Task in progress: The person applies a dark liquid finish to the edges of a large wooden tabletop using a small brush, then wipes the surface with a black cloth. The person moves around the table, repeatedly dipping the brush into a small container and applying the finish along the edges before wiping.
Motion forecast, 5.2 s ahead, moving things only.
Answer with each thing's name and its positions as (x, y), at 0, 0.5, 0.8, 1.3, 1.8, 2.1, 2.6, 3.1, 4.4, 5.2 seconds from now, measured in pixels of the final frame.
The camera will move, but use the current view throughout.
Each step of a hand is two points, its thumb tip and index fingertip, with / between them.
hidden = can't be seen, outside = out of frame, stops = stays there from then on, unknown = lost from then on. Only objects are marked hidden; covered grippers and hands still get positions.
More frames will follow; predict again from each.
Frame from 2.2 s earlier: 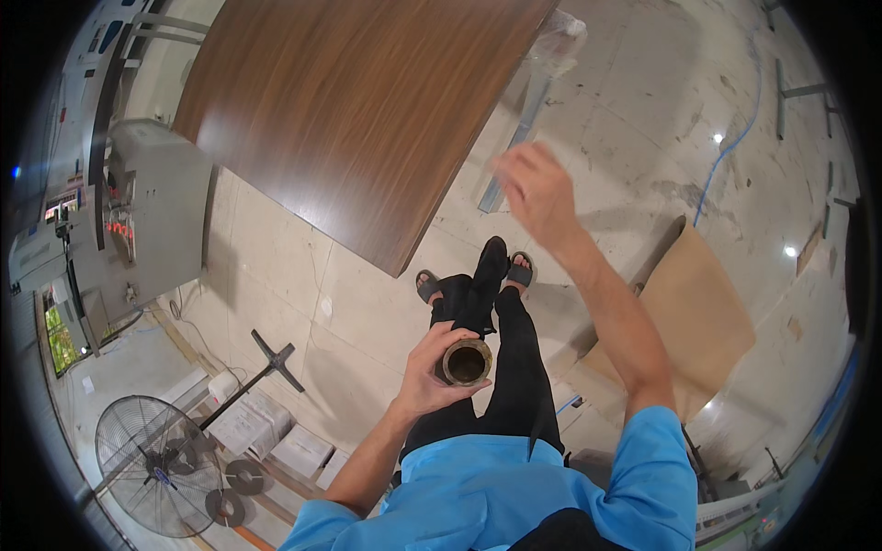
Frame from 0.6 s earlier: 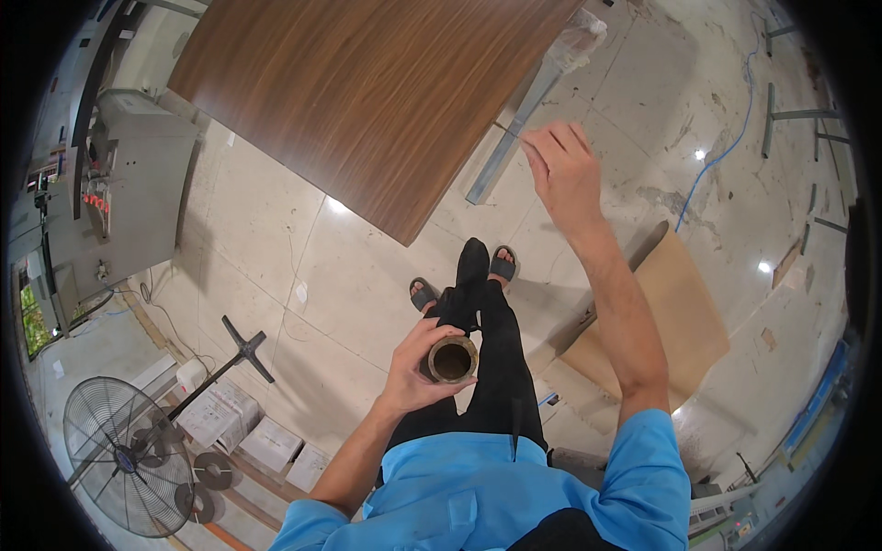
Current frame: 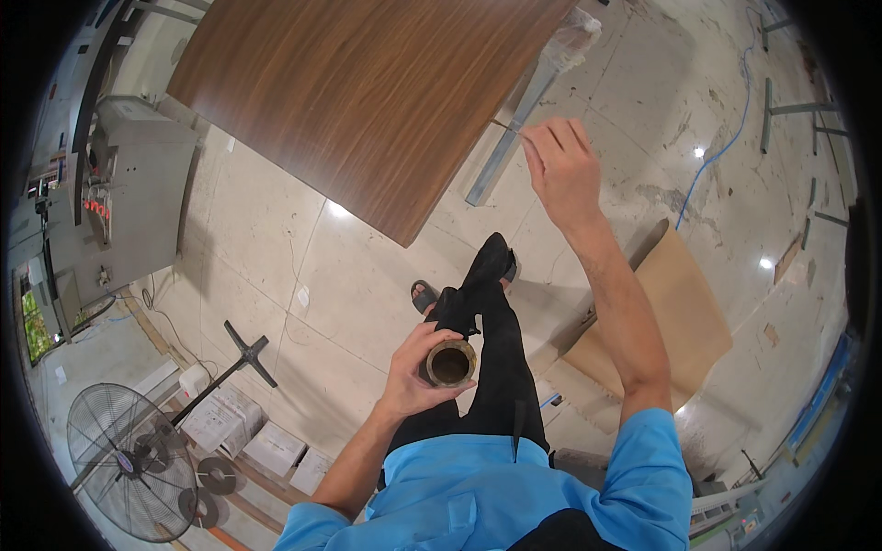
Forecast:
small glass jar of dark finish: (449, 365) (445, 366) (442, 365) (439, 367) (435, 368) (432, 370) (419, 370) (400, 326) (419, 324) (432, 326)
small thin brush: (509, 128) (503, 135) (499, 142) (471, 186) (486, 163) (479, 180) (458, 207) (447, 277) (451, 302) (449, 337)
black cloth: (473, 285) (453, 295) (452, 292) (449, 296) (441, 300) (438, 297) (424, 306) (389, 281) (402, 286) (395, 294)
left hand: (473, 383)/(459, 336) (468, 386)/(454, 337) (465, 386)/(451, 337) (462, 387)/(447, 339) (459, 387)/(444, 341) (455, 388)/(440, 344) (442, 387)/(425, 343) (418, 342)/(395, 303) (438, 335)/(411, 302) (444, 336)/(418, 305)
right hand: (531, 136)/(532, 132) (522, 157)/(520, 154) (515, 169)/(513, 162) (501, 187)/(497, 179) (503, 188)/(500, 182) (493, 202)/(490, 196) (481, 218)/(476, 212) (469, 296)/(461, 287) (468, 312)/(465, 307) (466, 343)/(466, 340)

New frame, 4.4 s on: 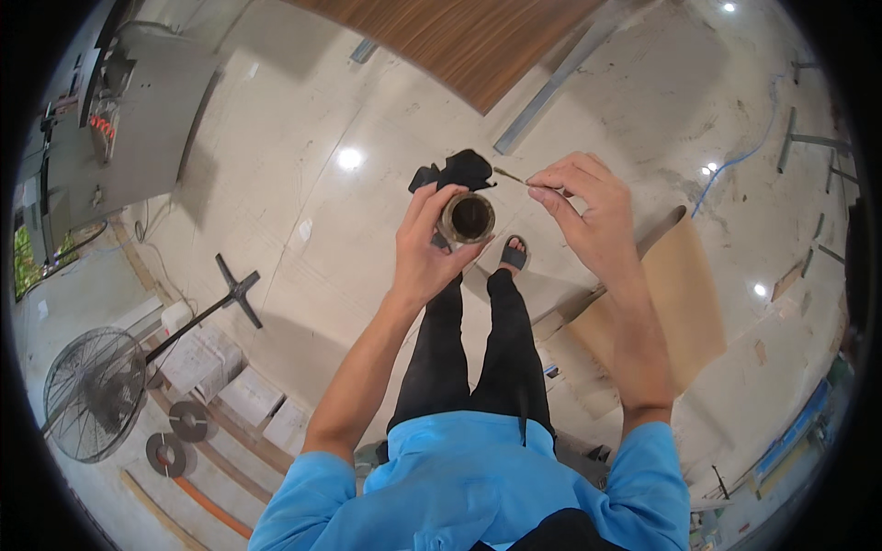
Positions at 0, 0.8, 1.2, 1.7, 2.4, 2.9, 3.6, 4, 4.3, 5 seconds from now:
small glass jar of dark finish: (469, 218) (481, 224) (488, 220) (490, 212) (463, 225) stops
small thin brush: (521, 180) (507, 229) (511, 224) (518, 222) (563, 65) (557, 66) (531, 100) (528, 104) stops
left hand: (486, 235)/(465, 188) (489, 241)/(472, 194) (493, 240)/(480, 191) (504, 232)/(481, 182) (483, 242)/(461, 198) stops
right hand: (538, 196)/(537, 187) (526, 238)/(527, 234) (524, 230)/(527, 227) (536, 231)/(534, 224) (572, 78)/(571, 71) (563, 81)/(561, 76) (543, 108)/(543, 103) (540, 112)/(540, 107) (538, 118)/(539, 111) (531, 130)/(531, 123)

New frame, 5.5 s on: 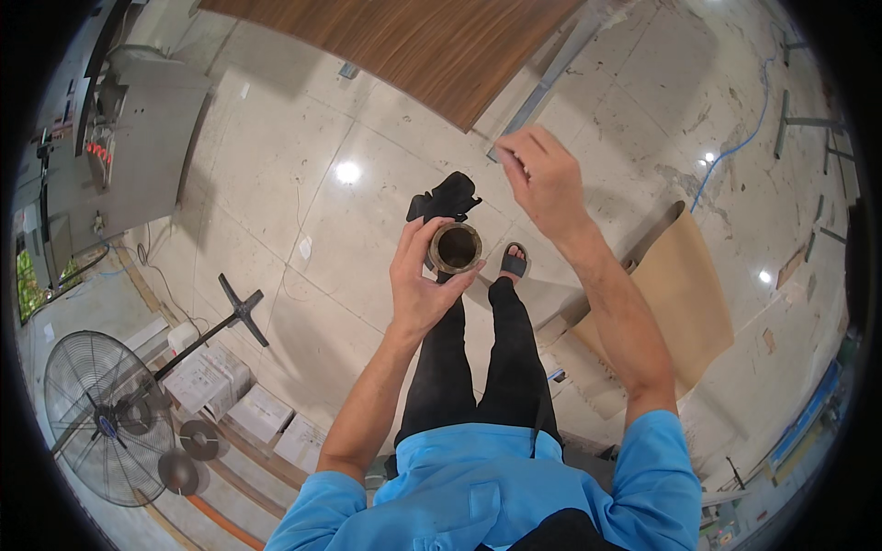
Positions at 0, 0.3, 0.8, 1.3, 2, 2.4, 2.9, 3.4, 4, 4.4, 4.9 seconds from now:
small glass jar of dark finish: (456, 247) (454, 249) (451, 247) (449, 239) (462, 221) (461, 215) (460, 215) (456, 214) (451, 213) (447, 220) (439, 221)
small thin brush: (488, 138) (488, 139) (488, 137) (489, 146) (489, 222) (487, 220) (490, 218) (495, 215) (501, 147) (483, 146) (498, 128)
black cloth: (446, 198) (445, 200) (440, 199) (441, 195) (425, 182) (427, 178) (425, 177) (431, 174) (437, 171) (437, 180) (436, 180)
left hand: (477, 262)/(449, 219) (475, 264)/(447, 222) (473, 263)/(445, 218) (470, 256)/(441, 211) (476, 236)/(447, 195) stops
right hand: (504, 151)/(505, 145) (503, 153)/(501, 148) (503, 153)/(502, 145) (507, 161)/(506, 155) (514, 233)/(509, 225) (514, 235)/(510, 222) (528, 244)/(520, 229) (530, 244)/(521, 223) (516, 160)/(510, 154) (501, 151)/(495, 148) (511, 135)/(507, 130)

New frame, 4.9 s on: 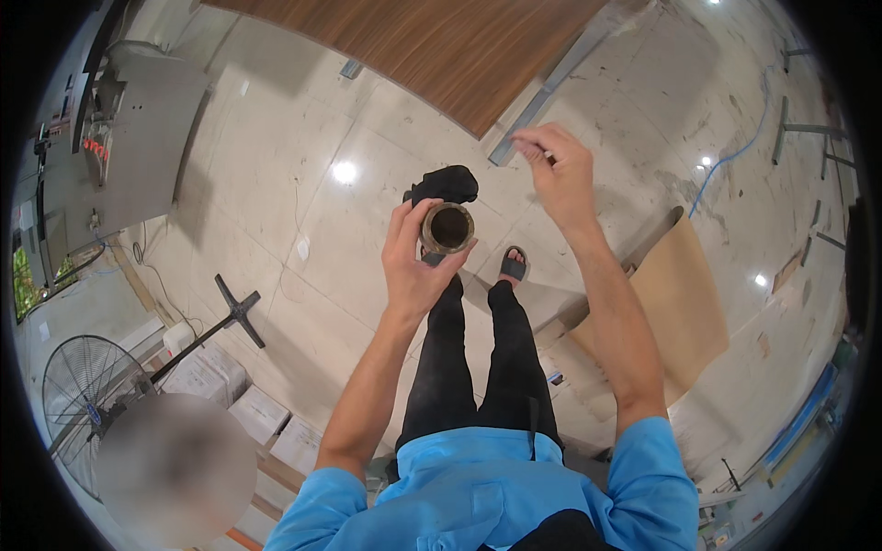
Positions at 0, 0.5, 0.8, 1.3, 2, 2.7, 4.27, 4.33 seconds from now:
small glass jar of dark finish: (448, 227) (441, 230) (439, 232) (435, 230) (443, 232) (455, 227) (313, 257) (312, 257)
small thin brush: (509, 135) (520, 115) (514, 123) (563, 66) (549, 79) (552, 80) (369, 83) hidden
black cloth: (445, 186) (444, 187) (444, 183) (448, 180) (455, 177) (433, 185) (369, 78) (382, 88)
left hand: (466, 241)/(438, 199) (461, 244)/(434, 203) (459, 243)/(435, 203) (459, 243)/(431, 203) (463, 245)/(438, 204) (479, 241)/(446, 202) (347, 262)/(297, 215) (347, 267)/(296, 220)
right hand: (521, 142)/(518, 137) (535, 119)/(532, 111) (542, 113)/(536, 107) (570, 79)/(566, 74) (572, 74)/(570, 68) (562, 91)/(560, 86) (366, 60)/(370, 57) (419, 95)/(421, 92)

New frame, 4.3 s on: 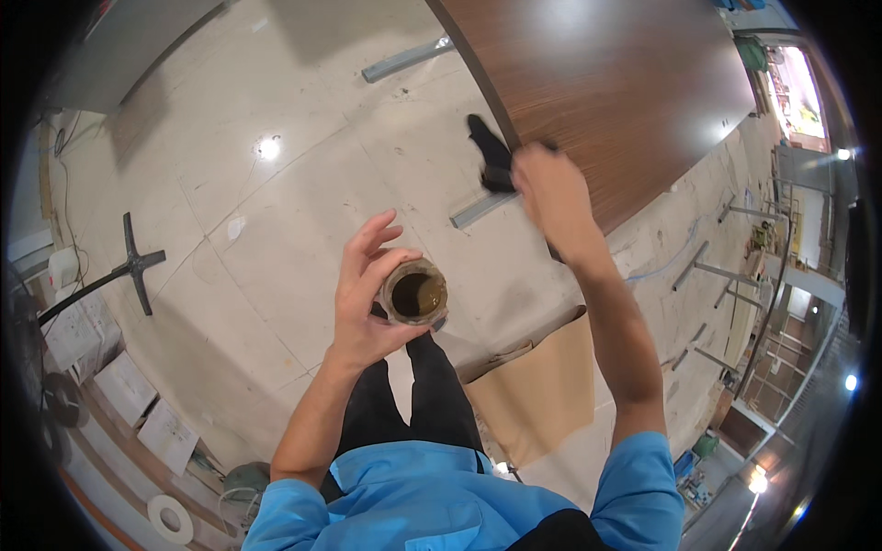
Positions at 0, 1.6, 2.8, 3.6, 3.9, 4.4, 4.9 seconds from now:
small glass jar of dark finish: (413, 293) (594, 314) (631, 325) (551, 429) (549, 438) (675, 341) (745, 255)
small thin brush: hidden (672, 242) (690, 162) (525, 286) (425, 347) (678, 285) (757, 223)
black cloth: (493, 156) (647, 248) (672, 173) (468, 296) (422, 375) (674, 299) (752, 236)
left hand: (443, 314)/(418, 254) (603, 319)/(599, 288) (637, 327)/(632, 299) (570, 415)/(542, 410) (569, 424)/(543, 417) (673, 355)/(683, 323) (739, 272)/(751, 250)
right hand: (523, 185)/(526, 184) (663, 254)/(664, 252) (688, 172)/(683, 169) (411, 341)/(407, 339) (441, 356)/(433, 356) (681, 296)/(671, 294) (758, 232)/(753, 229)

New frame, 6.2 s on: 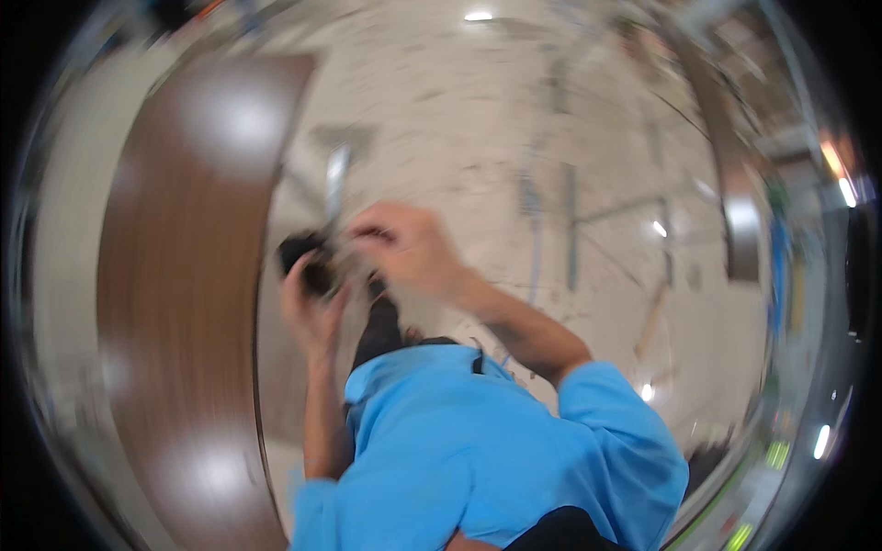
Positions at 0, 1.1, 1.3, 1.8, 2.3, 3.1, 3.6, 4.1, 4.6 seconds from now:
small glass jar of dark finish: (321, 275) (377, 95) (356, 114) (345, 206) (339, 258) (339, 268) (334, 291) (333, 365) (322, 388)
small thin brush: hidden (377, 72) (354, 115) (346, 209) (342, 265) (342, 272) (334, 294) (333, 367) (316, 395)
black cloth: (299, 251) (349, 83) (326, 105) (302, 204) (299, 259) (300, 274) (308, 299) (323, 393) (310, 413)
left hand: (351, 282)/(310, 255) (403, 101)/(362, 82) (384, 113)/(336, 103) (369, 184)/(317, 204) (351, 222)/(314, 267) (346, 232)/(316, 280) (340, 258)/(314, 307) (332, 339)/(319, 377) (320, 361)/(306, 396)
right hand: (364, 244)/(360, 231) (392, 73)/(387, 65) (376, 67)/(372, 62) (273, 189)/(286, 197) (293, 121)/(302, 129) (308, 147)/(278, 142) (271, 254)/(242, 270) (257, 326)/(242, 336) (310, 383)/(300, 388)

